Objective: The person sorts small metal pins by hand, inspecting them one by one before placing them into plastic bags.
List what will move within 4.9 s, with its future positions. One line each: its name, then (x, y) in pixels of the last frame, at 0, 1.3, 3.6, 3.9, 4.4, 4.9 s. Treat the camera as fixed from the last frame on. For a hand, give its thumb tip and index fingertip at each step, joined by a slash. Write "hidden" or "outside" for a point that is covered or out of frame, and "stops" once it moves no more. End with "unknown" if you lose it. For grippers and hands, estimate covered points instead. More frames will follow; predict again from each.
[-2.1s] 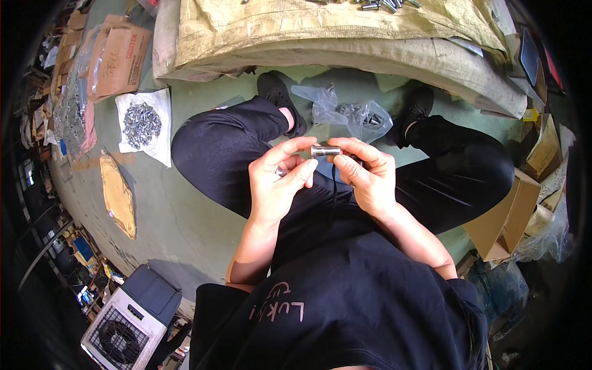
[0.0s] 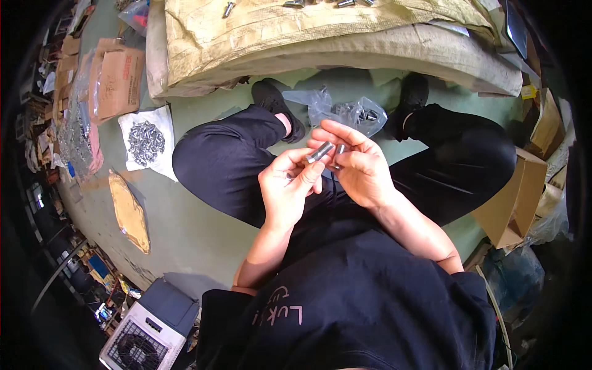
small silver metal pin: (339, 154) (334, 173) (353, 165) (353, 167) (343, 170) (342, 174)
small silver metal pin: (320, 153) (321, 157) (343, 161) (342, 163) hidden hidden
small silver metal pin: hidden (287, 187) (311, 164) (311, 165) (289, 171) hidden
left hand: (324, 163)/(321, 153) (309, 166)/(304, 146) (302, 176)/(297, 156) (301, 178)/(297, 160) (280, 184)/(272, 171) (195, 169)/(194, 167)
right hand: (342, 155)/(327, 123) (334, 154)/(325, 144) (320, 169)/(319, 145) (318, 173)/(317, 151) (311, 174)/(307, 152) (323, 153)/(317, 141)

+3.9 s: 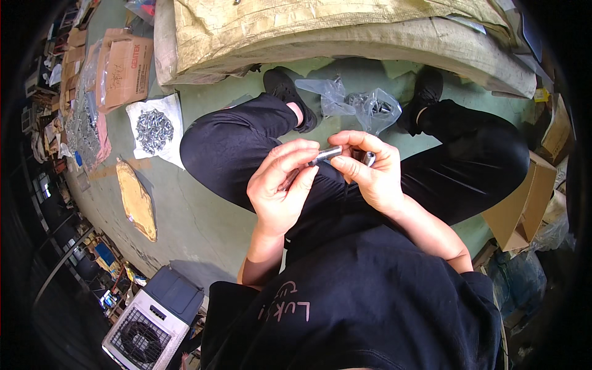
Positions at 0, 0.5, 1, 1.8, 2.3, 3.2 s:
small silver metal pin: (368, 159) (358, 161) (357, 165) (354, 171) (373, 160) (368, 162)
small silver metal pin: (357, 154) hidden hidden hidden (333, 150) (325, 147)
small silver metal pin: (326, 154) (302, 161) hidden hidden hidden hidden
left hand: (314, 169)/(311, 149) (292, 174)/(284, 160) (203, 157)/(203, 155) (297, 150)/(304, 112) (321, 159)/(319, 137) (311, 152)/(317, 133)
right hand: (332, 164)/(331, 141) (325, 165)/(322, 141) (337, 143)/(331, 130) (326, 172)/(320, 159) (341, 158)/(335, 142) (335, 160)/(330, 141)

